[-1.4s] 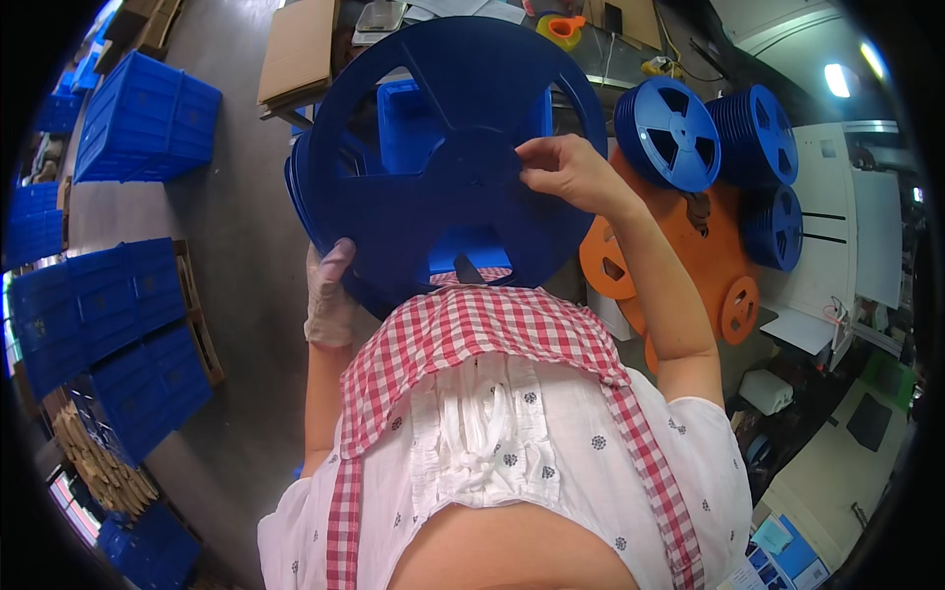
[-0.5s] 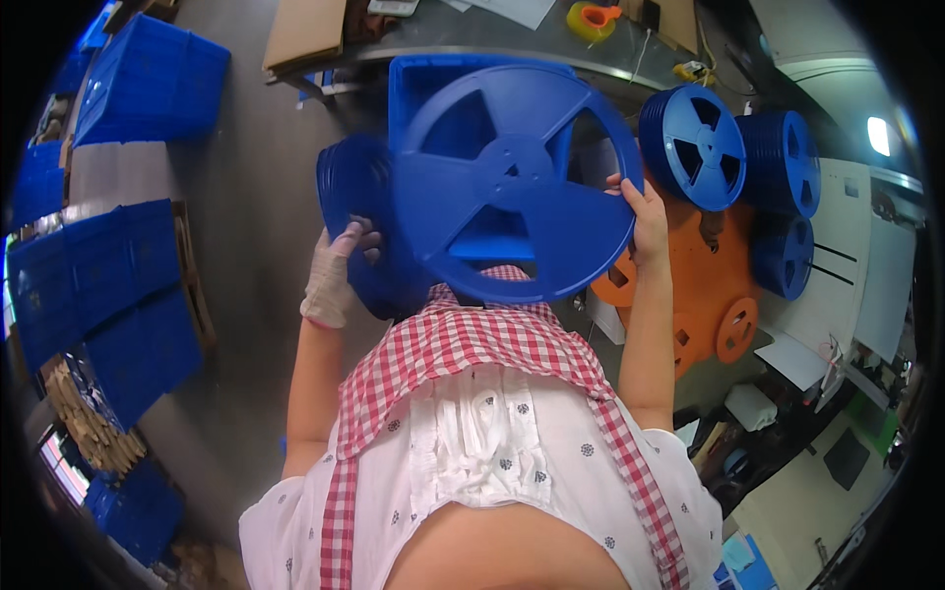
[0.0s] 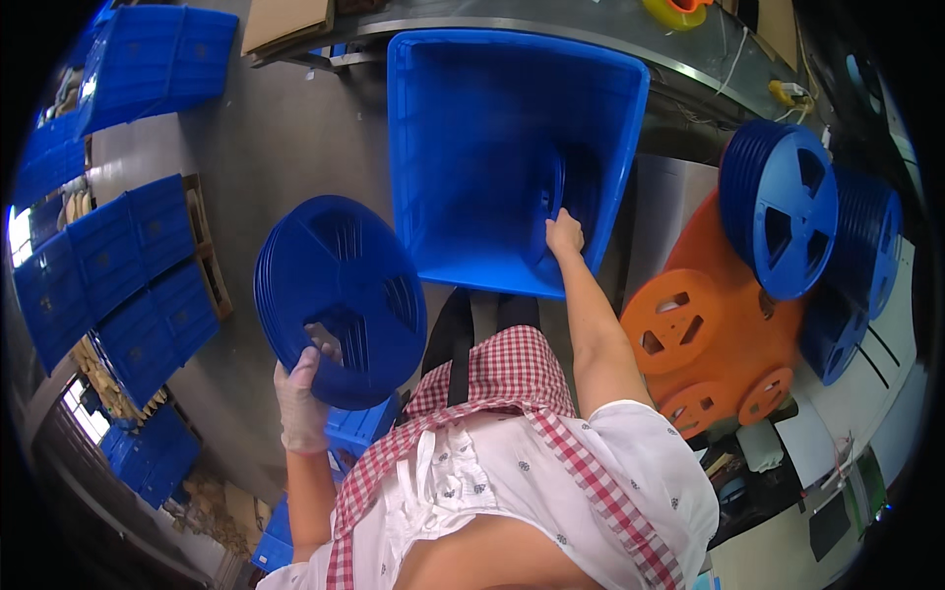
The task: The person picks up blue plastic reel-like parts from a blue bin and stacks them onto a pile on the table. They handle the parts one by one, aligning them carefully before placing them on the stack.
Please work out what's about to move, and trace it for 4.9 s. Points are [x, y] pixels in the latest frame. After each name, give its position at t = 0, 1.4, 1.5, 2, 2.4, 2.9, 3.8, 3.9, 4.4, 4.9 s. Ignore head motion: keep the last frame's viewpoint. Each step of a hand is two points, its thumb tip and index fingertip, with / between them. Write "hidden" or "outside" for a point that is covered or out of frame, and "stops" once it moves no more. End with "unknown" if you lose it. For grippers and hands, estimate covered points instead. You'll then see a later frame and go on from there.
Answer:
small bunch of blue plastic reels: [341, 299] [333, 355] [341, 345] [458, 387] [362, 337] [414, 335] [492, 216] [492, 207] [538, 193] [569, 223]
left hand: [312, 348]/[311, 324] [230, 386]/[269, 348] [245, 384]/[292, 338] [173, 393]/[196, 350] [236, 383]/[301, 321] [361, 346]/[326, 302] [383, 371]/[391, 357] [382, 372]/[388, 361] [394, 377]/[399, 370] [462, 344]/[467, 333]
right hand: [550, 218]/[558, 216] [460, 435]/[479, 400] [399, 424]/[419, 380] [649, 367]/[625, 359] [395, 416]/[429, 365] [587, 356]/[567, 344] [501, 232]/[506, 222] [490, 220]/[496, 212] [526, 215]/[542, 211] [716, 231]/[748, 220]

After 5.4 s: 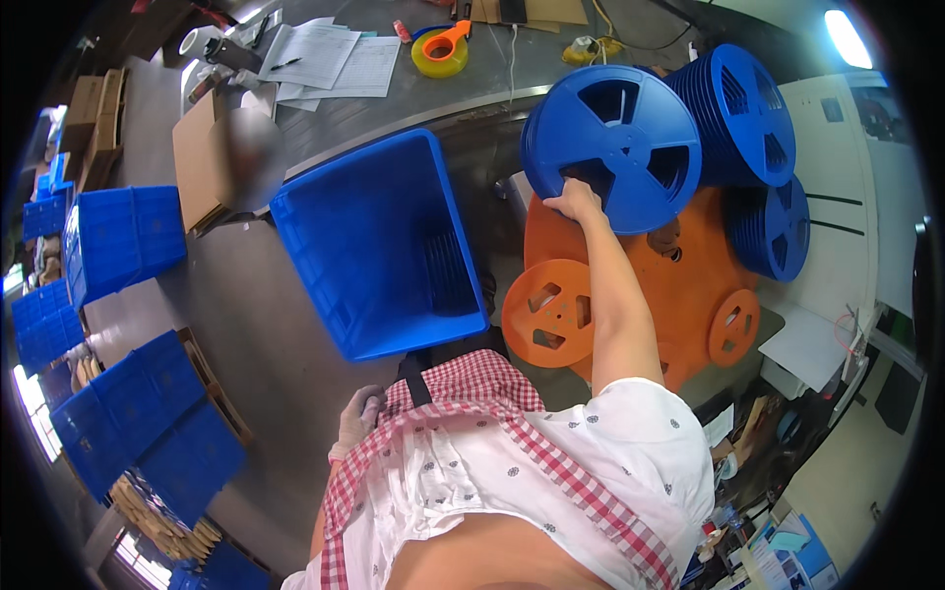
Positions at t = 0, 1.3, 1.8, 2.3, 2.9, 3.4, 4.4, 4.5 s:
stack of blue plastic reels: [616, 149] [236, 414] [218, 425] [243, 400] [212, 433] [224, 419] [259, 403] [293, 410]
left hand: [373, 395]/[378, 388] [234, 415]/[234, 398] [213, 444]/[211, 418] [234, 418]/[236, 387] [206, 451]/[208, 422] [213, 437]/[218, 409] [226, 438]/[235, 400] [201, 445]/[207, 415]
right hand: [548, 204]/[563, 187] [434, 336]/[423, 344] [310, 403]/[312, 398] [293, 389]/[304, 367] [382, 412]/[378, 393] [380, 369]/[371, 356] [311, 387]/[310, 370] [378, 376]/[369, 362]

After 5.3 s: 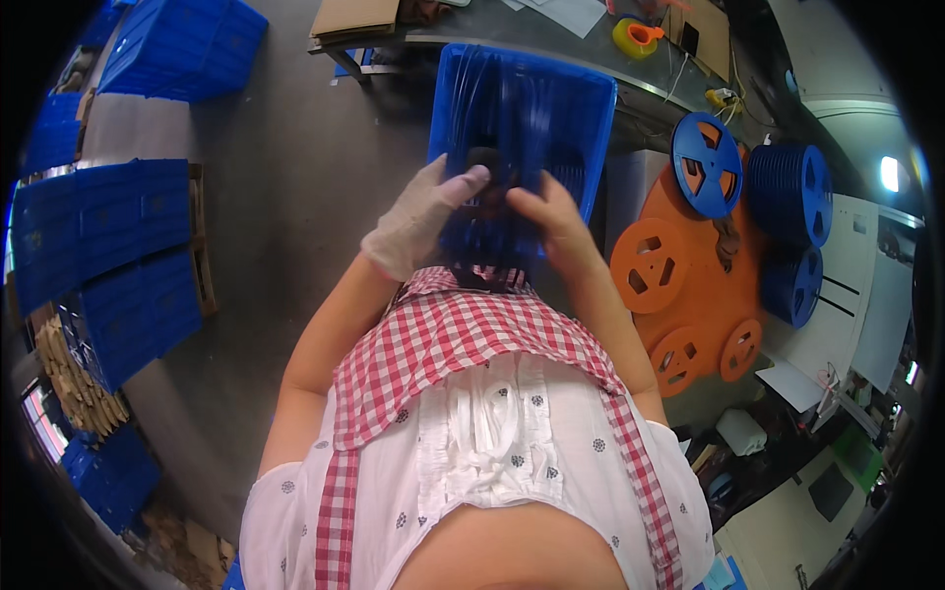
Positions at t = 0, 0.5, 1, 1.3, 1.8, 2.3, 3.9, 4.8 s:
stack of blue plastic reels: [495, 155] [578, 181] [541, 170] [552, 176] [555, 185] [580, 173] [554, 183] [550, 184]
left hand: [487, 171]/[487, 159] [241, 236]/[272, 197] [477, 162]/[461, 136] [548, 162]/[511, 112] [524, 140]/[520, 121] [266, 178]/[304, 156] [546, 168]/[512, 122] [538, 237]/[504, 143]
right hand: [513, 191]/[500, 171] [682, 246]/[673, 222] [657, 219]/[645, 185] [651, 245]/[638, 204] [648, 252]/[640, 215] [610, 224]/[617, 192] [651, 259]/[624, 209] [645, 252]/[618, 203]

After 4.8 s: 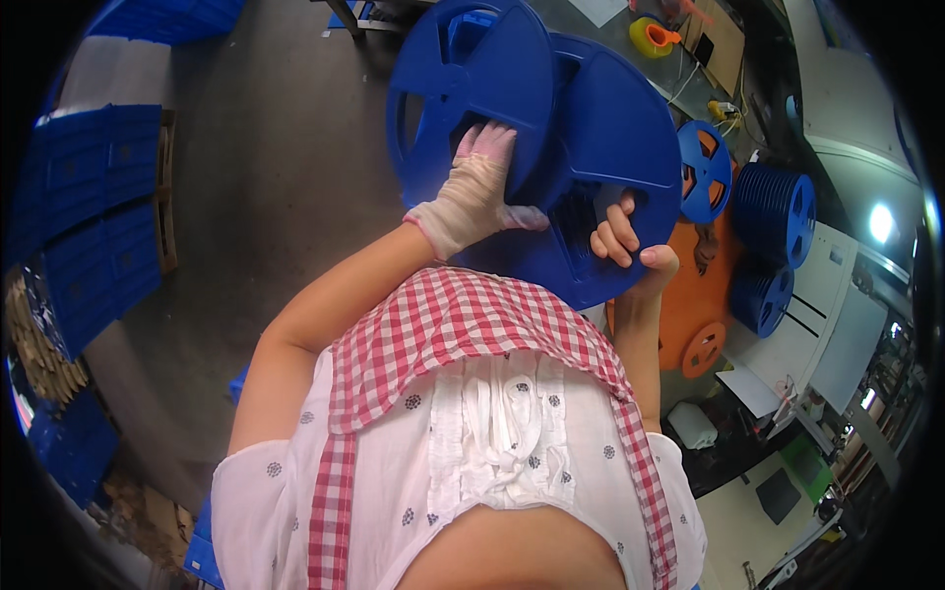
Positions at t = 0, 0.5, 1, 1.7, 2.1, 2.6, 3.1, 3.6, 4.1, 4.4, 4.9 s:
stack of blue plastic reels: [561, 173] [547, 159] [537, 153] [494, 145] [501, 167] [501, 157] [481, 105] [497, 161] [504, 166] stops
left hand: [535, 222]/[517, 122] [362, 130]/[375, 125] [347, 121]/[383, 113] [488, 203]/[477, 122] [527, 286]/[548, 255] [475, 220]/[473, 167] [403, 273]/[403, 264] [380, 296]/[378, 293] [398, 276]/[398, 274] [397, 262]/[396, 264] [437, 228]/[437, 224]
right hand: [650, 257]/[630, 204] [650, 247]/[631, 199] [565, 179]/[557, 152] [613, 206]/[589, 179] [618, 221]/[596, 195] [601, 197]/[585, 177] [474, 129]/[480, 114] [484, 172]/[490, 161] [526, 188]/[540, 179] [658, 187]/[678, 182] [733, 222]/[726, 216]

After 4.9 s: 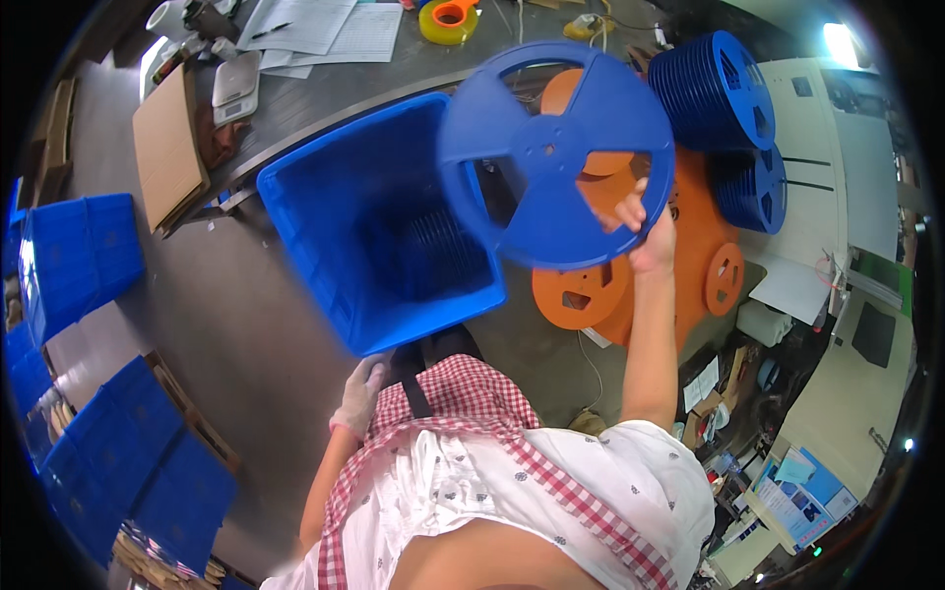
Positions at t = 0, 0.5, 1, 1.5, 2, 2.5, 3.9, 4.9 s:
blue plastic reel: [554, 152] [365, 292] [351, 325] [394, 267] [363, 259] [363, 259] [363, 259] hidden
stack of blue plastic reels: [728, 91] [728, 91] [728, 91] [728, 91] [728, 91] [735, 94] [775, 164] [367, 419]
left hand: [379, 368]/[380, 359] [382, 336]/[312, 286] [314, 306]/[316, 299] [362, 441]/[361, 436] [348, 407]/[344, 396] [369, 376]/[366, 368] [409, 341]/[407, 330] [333, 479]/[332, 450]
right hand: [652, 185]/[637, 187] [476, 265]/[464, 281] [435, 285]/[424, 304] [390, 264]/[392, 265] [480, 309]/[478, 301] [700, 80]/[720, 78] [787, 178]/[794, 158] [409, 494]/[383, 481]

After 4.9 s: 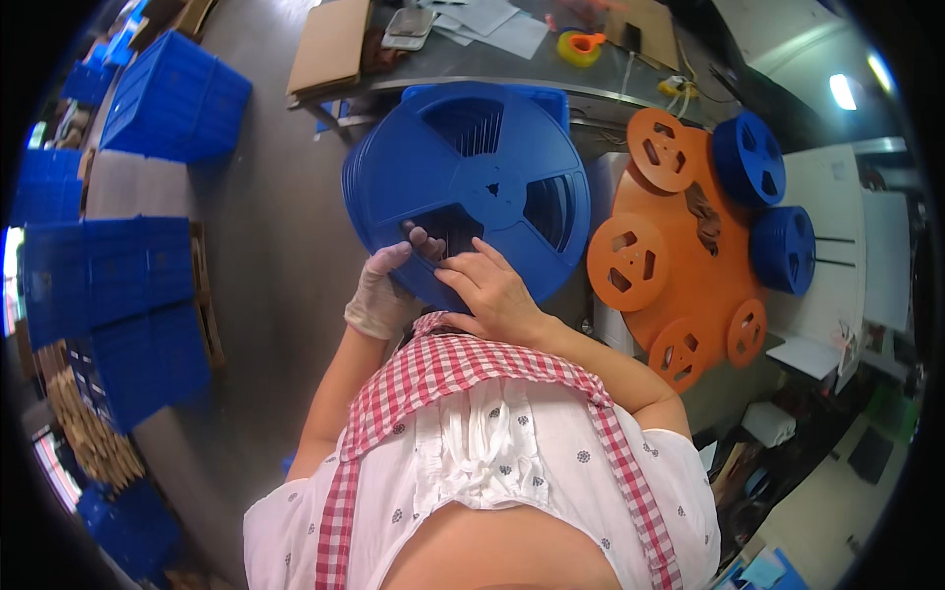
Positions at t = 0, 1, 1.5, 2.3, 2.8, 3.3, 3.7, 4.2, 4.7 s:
stack of blue plastic reels: [470, 192] [386, 215] [347, 230] [397, 192] [407, 189] [437, 183] [423, 198] [427, 189] [458, 201]
left hand: [398, 246]/[410, 228] [339, 260]/[337, 247] [299, 276]/[306, 253] [460, 193]/[431, 179] [462, 151]/[480, 157] [526, 169]/[524, 171] [460, 178]/[501, 158] [495, 160]/[464, 171] [516, 227]/[555, 222]
right hand: [448, 317]/[441, 273] [448, 261]/[462, 234] [638, 185]/[634, 178] [615, 200]/[598, 187] [617, 218]/[599, 192] [631, 237]/[615, 205] [662, 251]/[649, 217] [664, 253]/[657, 220] [649, 250]/[642, 215]

